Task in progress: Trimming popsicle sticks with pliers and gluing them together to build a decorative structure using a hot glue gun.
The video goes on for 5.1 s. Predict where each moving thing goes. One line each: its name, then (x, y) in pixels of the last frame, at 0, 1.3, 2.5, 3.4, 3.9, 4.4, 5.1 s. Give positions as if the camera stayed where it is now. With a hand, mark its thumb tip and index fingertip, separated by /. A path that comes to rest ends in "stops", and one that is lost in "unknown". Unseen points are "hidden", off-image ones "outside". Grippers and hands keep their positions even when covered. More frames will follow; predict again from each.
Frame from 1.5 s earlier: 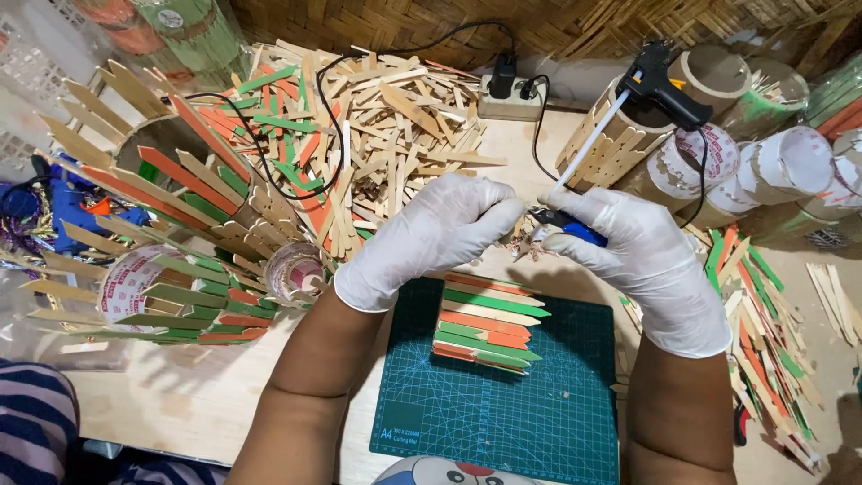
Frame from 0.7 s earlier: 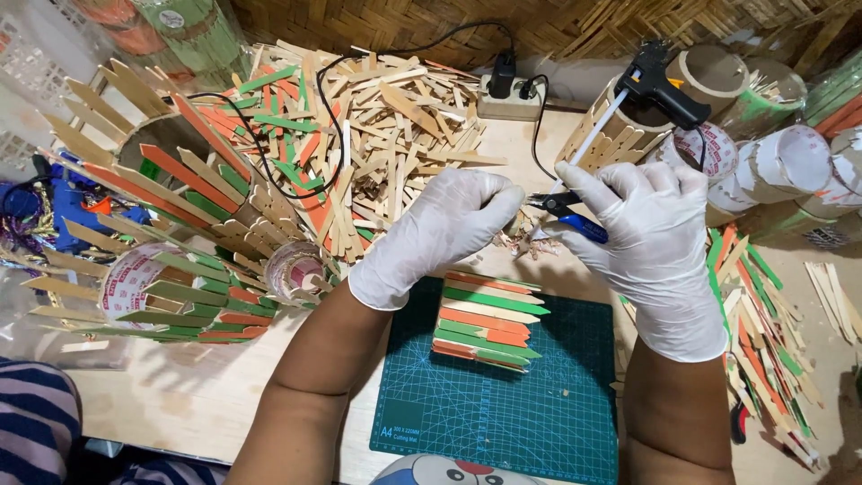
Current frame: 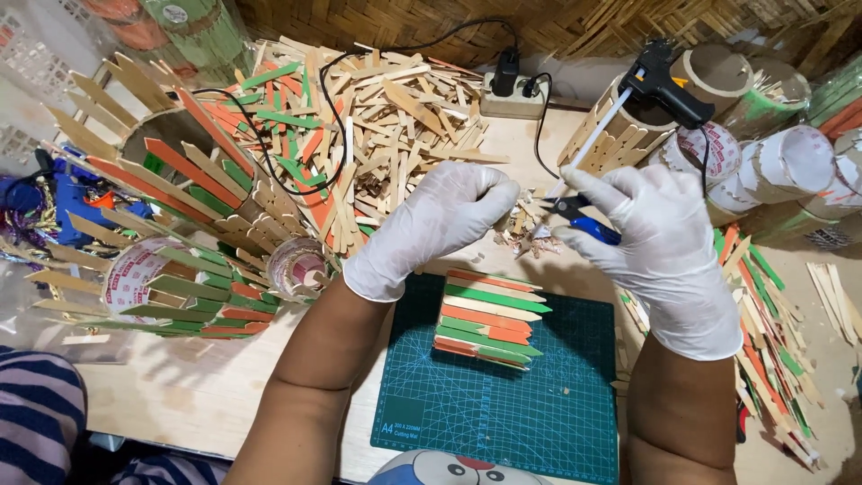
blue-handled cutting pliers: (578, 216) (573, 226) (579, 198) (577, 197) (581, 188) (596, 174) (571, 190)
short plain popsicle stick: (523, 198) (534, 212) (530, 187) (533, 182) (535, 178) (533, 165) (525, 175)
left hand: (506, 192)/(479, 221) (525, 212)/(486, 231) (519, 187)/(498, 203) (526, 185)/(511, 201) (535, 178)/(521, 200) (520, 167)/(503, 202) (516, 175)/(503, 209)
right hand: (559, 227)/(566, 167) (555, 242)/(549, 199) (562, 210)/(583, 151) (566, 214)/(578, 154) (570, 193)/(577, 154) (569, 192)/(586, 144) (557, 199)/(568, 150)

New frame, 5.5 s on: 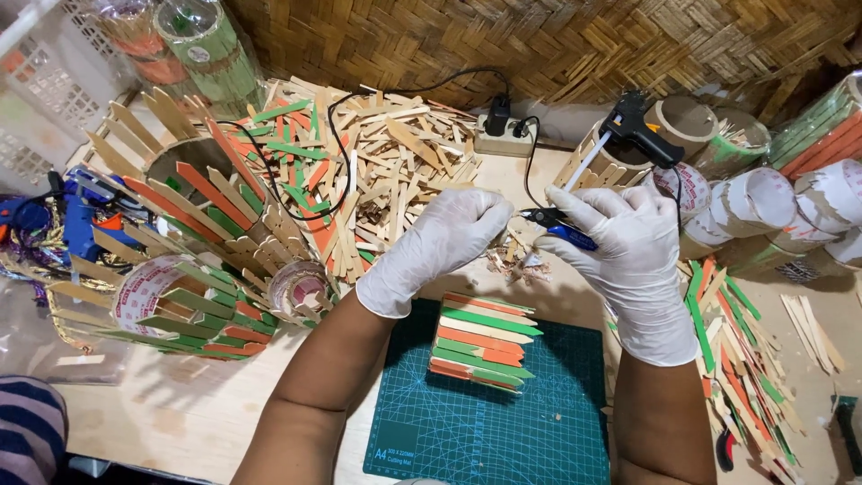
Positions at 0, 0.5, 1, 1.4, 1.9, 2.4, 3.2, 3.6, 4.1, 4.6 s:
blue-handled cutting pliers: (558, 225) (553, 223) (550, 222) (549, 221) (563, 225) (573, 210) (581, 208) (583, 214) (559, 220) (561, 222)
short plain popsicle stick: (517, 213) (514, 211) (512, 210) (513, 208) (521, 204) (529, 198) (544, 208) (536, 204) (534, 188) (537, 185)
left hand: (505, 212)/(495, 238) (509, 211)/(499, 237) (507, 211)/(502, 232) (510, 211)/(499, 233) (510, 199)/(512, 228) (521, 187)/(524, 226) (534, 227)/(523, 243) (535, 209)/(530, 239) stops
right hand: (548, 234)/(548, 190) (540, 233)/(543, 197) (536, 231)/(543, 191) (537, 224)/(539, 195) (547, 238)/(550, 198) (548, 218)/(563, 189) (534, 210)/(556, 195) (548, 208)/(564, 191) (535, 222)/(550, 187) (537, 227)/(547, 189)

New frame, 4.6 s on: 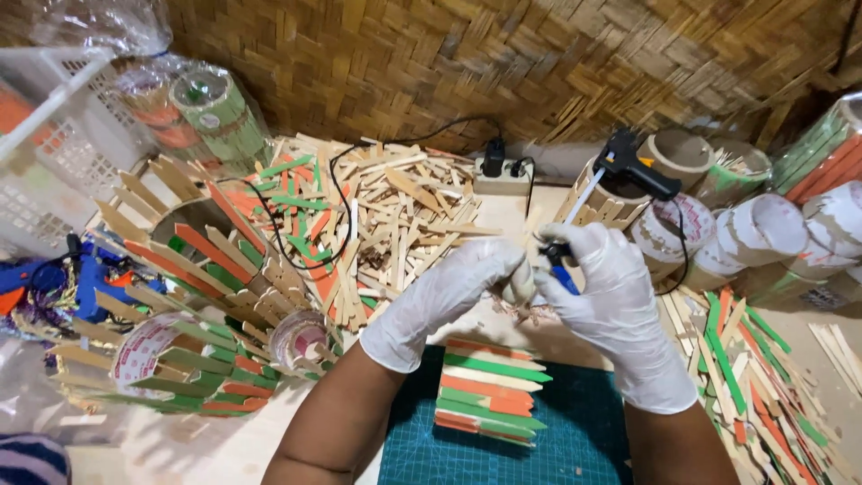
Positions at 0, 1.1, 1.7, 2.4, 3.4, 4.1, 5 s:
blue-handled cutting pliers: (559, 264) (573, 282) (566, 304) (583, 277) (617, 265) (612, 268) (633, 267)
short plain popsicle stick: (529, 229) (515, 236) (528, 252) (502, 217) (528, 240) (526, 240) (547, 226)
left hand: (530, 254)/(533, 285) (522, 250)/(500, 270) (528, 263)/(548, 275) (510, 229)/(527, 239) (534, 261)/(547, 208) (529, 262)/(535, 194) (531, 258)/(538, 208)
right hand: (535, 269)/(542, 231) (548, 293)/(535, 259) (548, 305)/(523, 272) (564, 294)/(552, 239) (591, 300)/(551, 246) (570, 297)/(547, 248) (589, 298)/(569, 236)

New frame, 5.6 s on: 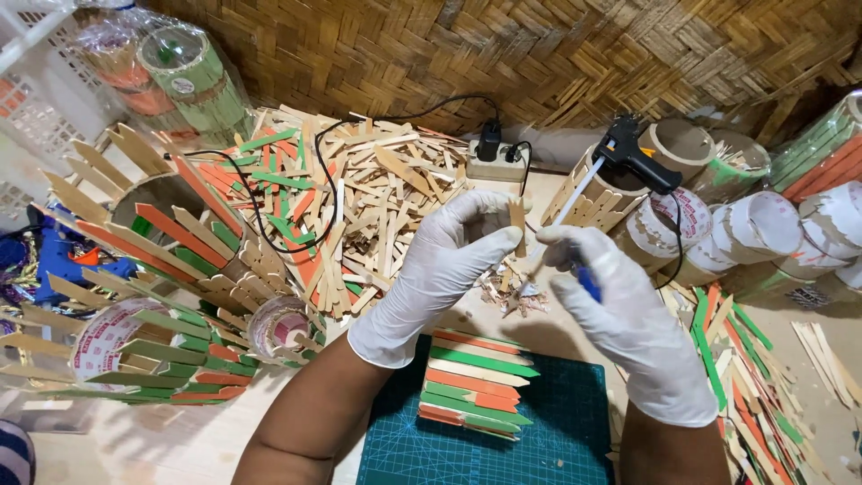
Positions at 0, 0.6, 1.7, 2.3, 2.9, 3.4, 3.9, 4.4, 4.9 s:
blue-handled cutting pliers: (580, 271) (555, 263) (544, 254) (547, 257) (547, 251) (541, 254) (549, 255) (547, 255) (549, 246)
left hand: (527, 235)/(522, 209) (531, 231)/(514, 202) (528, 233)/(513, 205) (525, 226)/(509, 198) (523, 228)/(507, 193) (518, 224)/(505, 197) (520, 226)/(506, 198) (529, 233)/(515, 207) (522, 234)/(510, 192)
right hand: (549, 275)/(543, 234) (533, 270)/(529, 228) (529, 259)/(516, 249) (527, 262)/(520, 233) (524, 259)/(529, 221) (524, 257)/(523, 237) (528, 260)/(527, 230) (525, 260)/(524, 231) (540, 256)/(526, 241)

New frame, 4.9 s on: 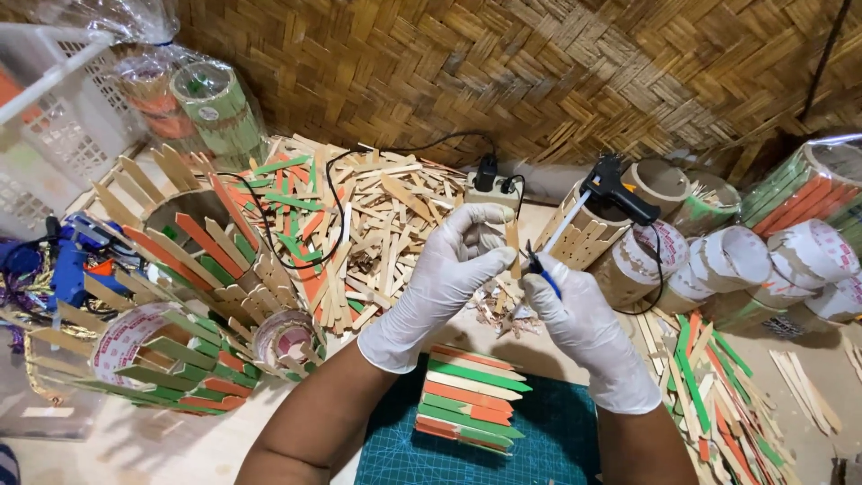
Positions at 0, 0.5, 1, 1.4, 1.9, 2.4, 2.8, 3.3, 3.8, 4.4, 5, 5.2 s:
short plain popsicle stick: (513, 248) (514, 253) (516, 250) (508, 254) (513, 259) (516, 265) (514, 267) (513, 264) stops
left hand: (514, 255)/(503, 218) (516, 253)/(504, 215) (519, 258)/(510, 216) (511, 250)/(502, 232) (517, 248)/(508, 242) (518, 259)/(509, 253) (518, 256)/(506, 256) (518, 258)/(507, 260) (507, 244)/(500, 246) stops
right hand: (530, 277)/(518, 263) (525, 281)/(516, 253) (527, 278)/(523, 250) (535, 278)/(527, 258) (527, 281)/(518, 263) (542, 276)/(536, 265) (526, 281)/(518, 264) (524, 280)/(524, 262) (529, 282)/(523, 271) (528, 279)/(518, 272) (547, 277)/(535, 275) (534, 281)/(525, 265)

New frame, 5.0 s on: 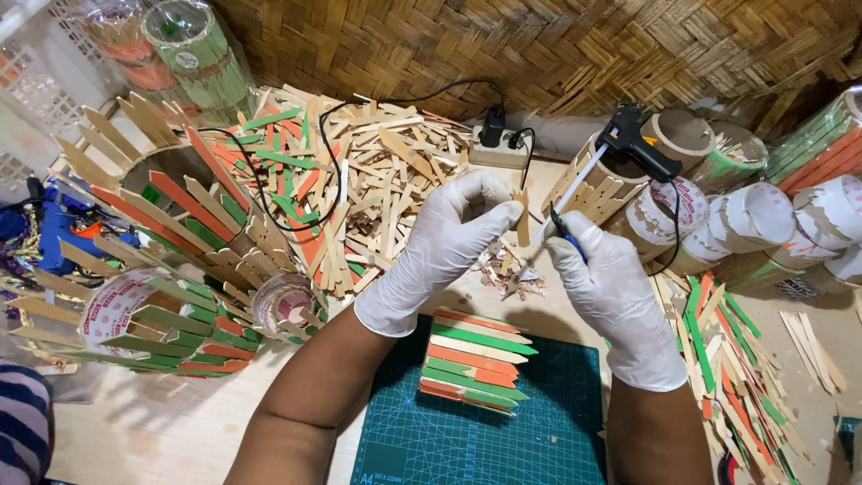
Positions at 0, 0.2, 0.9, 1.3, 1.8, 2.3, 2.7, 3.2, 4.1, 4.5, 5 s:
blue-handled cutting pliers: (564, 232) (550, 232) (547, 240) (547, 240) (543, 233) (546, 237) (540, 234) (551, 234) (546, 235) (558, 234) (550, 235)
right hand: (559, 236)/(546, 234) (546, 241)/(535, 224) (541, 250)/(537, 232) (536, 246)/(535, 233) (537, 245)/(531, 221) (543, 243)/(522, 223) (523, 236)/(520, 228) (549, 238)/(534, 226) (529, 242)/(535, 231) (542, 238)/(544, 231) (532, 240)/(544, 225)

